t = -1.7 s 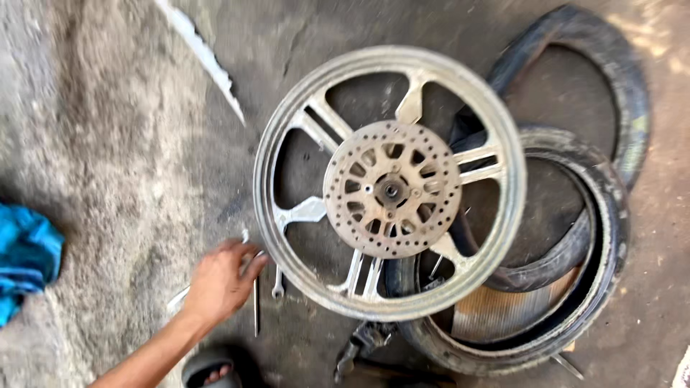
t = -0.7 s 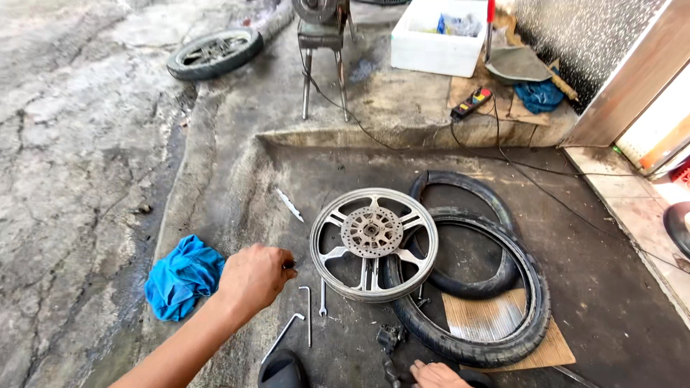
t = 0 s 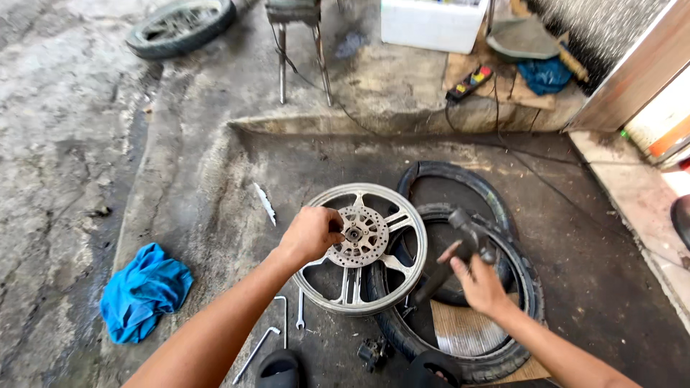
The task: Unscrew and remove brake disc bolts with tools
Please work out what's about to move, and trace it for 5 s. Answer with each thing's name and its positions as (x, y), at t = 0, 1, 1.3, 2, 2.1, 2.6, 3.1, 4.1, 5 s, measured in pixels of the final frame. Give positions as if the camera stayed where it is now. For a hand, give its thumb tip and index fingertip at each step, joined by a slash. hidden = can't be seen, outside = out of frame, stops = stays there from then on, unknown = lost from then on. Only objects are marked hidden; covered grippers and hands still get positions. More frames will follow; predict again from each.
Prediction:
ball-peen hammer: (453, 259) (418, 255) (391, 232) (387, 216) (395, 198) (403, 211) (380, 226) (382, 212) (386, 203)
small hex bit: (339, 226) (373, 232) stops
left hand: (341, 235)/(342, 228) (371, 237)/(373, 232) stops
right hand: (452, 260)/(445, 256) (408, 259)/(410, 250) (393, 244)/(394, 236) (393, 231)/(395, 219) (397, 220)/(402, 206) (388, 227)/(396, 218) (386, 240)/(388, 234) (384, 233)/(391, 227) (391, 220)/(394, 220)

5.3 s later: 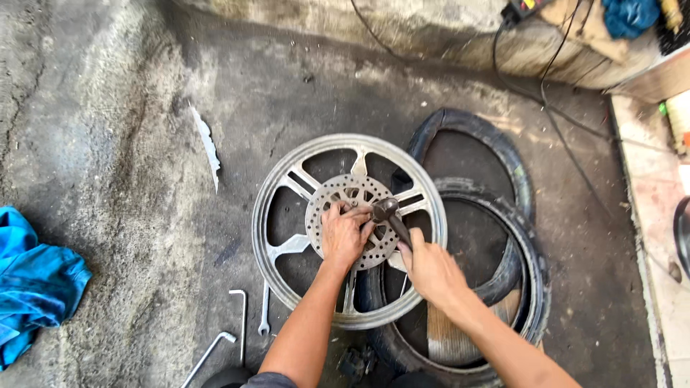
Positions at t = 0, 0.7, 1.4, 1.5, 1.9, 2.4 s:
ball-peen hammer: (402, 232) (451, 232) (403, 231) (450, 212) (427, 207) (461, 204)
right hand: (399, 245)/(409, 241) (418, 236)/(425, 229) (402, 246)/(404, 245) (433, 234)/(432, 226) (414, 230)/(422, 223) (442, 217)/(442, 216)

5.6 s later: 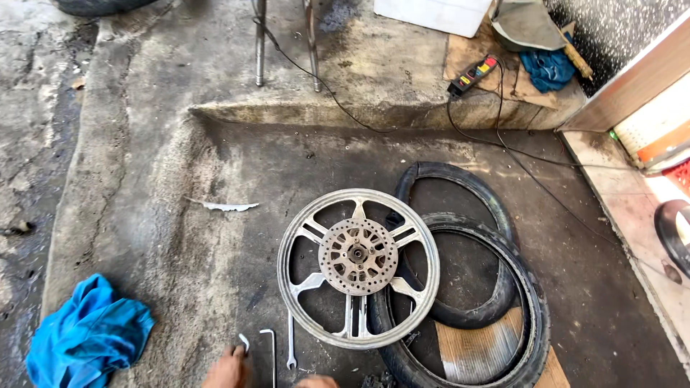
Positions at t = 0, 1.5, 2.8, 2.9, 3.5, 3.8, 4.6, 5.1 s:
L-shaped socket wrench: (241, 345) (319, 256) (345, 258) (347, 259) (387, 240) (342, 228) (328, 255) (358, 286)
left hand: (247, 360)/(247, 352) (359, 250)/(362, 256) (286, 243)/(276, 256) (287, 243)/(277, 256) (284, 240)/(272, 250) (305, 231)/(299, 216) (377, 280)/(368, 253) (377, 287)/(372, 258)
right hand: outside/(287, 383) (325, 256)/(322, 254) (353, 258)/(332, 267) (355, 259)/(334, 269) (400, 229)/(397, 225) (347, 243)/(346, 239) (347, 258)/(348, 257) (342, 267)/(370, 274)

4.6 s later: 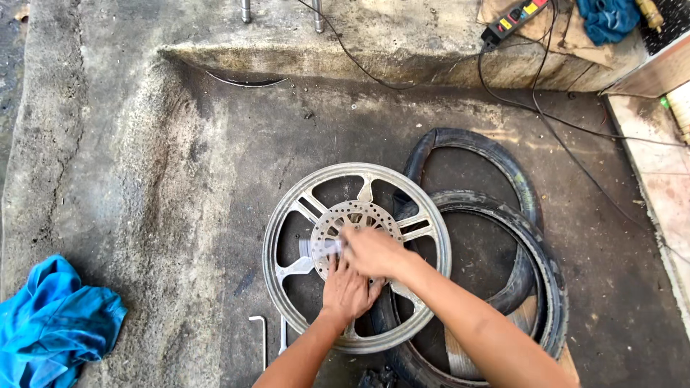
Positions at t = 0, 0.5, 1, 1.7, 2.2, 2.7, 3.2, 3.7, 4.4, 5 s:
L-shaped socket wrench: (327, 248) (361, 290) (396, 209) (341, 204) (403, 216) (368, 205) (392, 289) (371, 209) (396, 200) (402, 202)
left hand: (381, 278)/(373, 246) (382, 285)/(378, 252) (382, 286)/(375, 251) (383, 287)/(374, 256) (381, 286)/(375, 250) (382, 288)/(375, 252) (383, 288)/(376, 252) (383, 287)/(375, 251) (372, 266)/(362, 241) (372, 262)/(364, 243)
right hand: (349, 255)/(350, 253) (343, 270)/(375, 279) (358, 251)/(380, 253) (353, 242)/(365, 249) (363, 262)/(388, 267) (351, 245)/(374, 246) (358, 263)/(381, 268) (358, 248)/(378, 248) (372, 239)/(378, 236) (372, 239)/(377, 243)

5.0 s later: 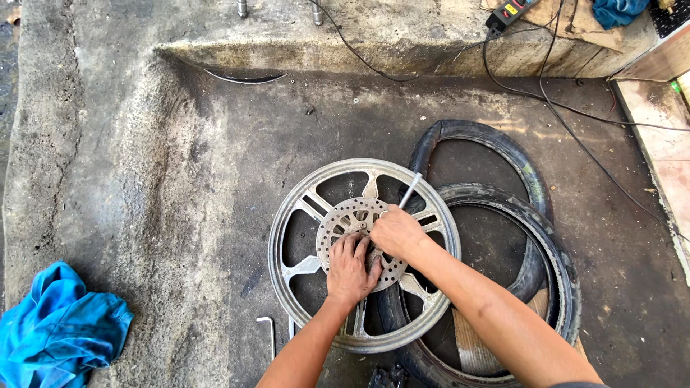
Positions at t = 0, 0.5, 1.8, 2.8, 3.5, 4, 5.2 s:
L-shaped socket wrench: (406, 196) (418, 203) (401, 256) outside outside (321, 368) (332, 375)
small hex bit: hidden hidden (392, 256) (347, 384) (302, 290) (288, 325) hidden
brake disc bolt: hidden hidden hidden (344, 376) (308, 293) (298, 322) hidden
left hand: (378, 259)/(369, 239) (377, 258)/(369, 238) (390, 261)/(387, 245) (343, 379)/(333, 375) (308, 298)/(301, 302) (283, 322)/(283, 336) (279, 298)/(269, 306)
right hand: (377, 235)/(382, 239) (379, 239)/(386, 237) (401, 265)/(405, 246) outside (331, 370)/(309, 383) (317, 384)/(315, 386) outside

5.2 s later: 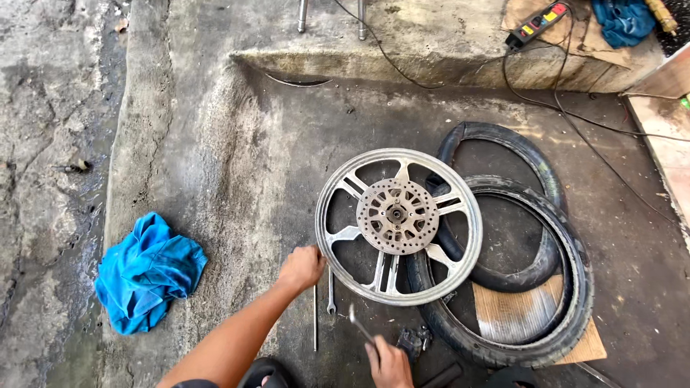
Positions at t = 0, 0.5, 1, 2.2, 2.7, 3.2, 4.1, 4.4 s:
L-shaped socket wrench: (364, 332) (356, 341) (349, 350) (368, 295) (377, 283) (363, 307) (380, 311) (371, 321)
left hand: (324, 257)/(315, 264) (323, 216)/(322, 221) (339, 219)/(340, 223) (346, 272)/(347, 286) (347, 261)/(345, 276) (345, 272)/(338, 288) (341, 271)/(346, 290) (343, 277)/(334, 294)

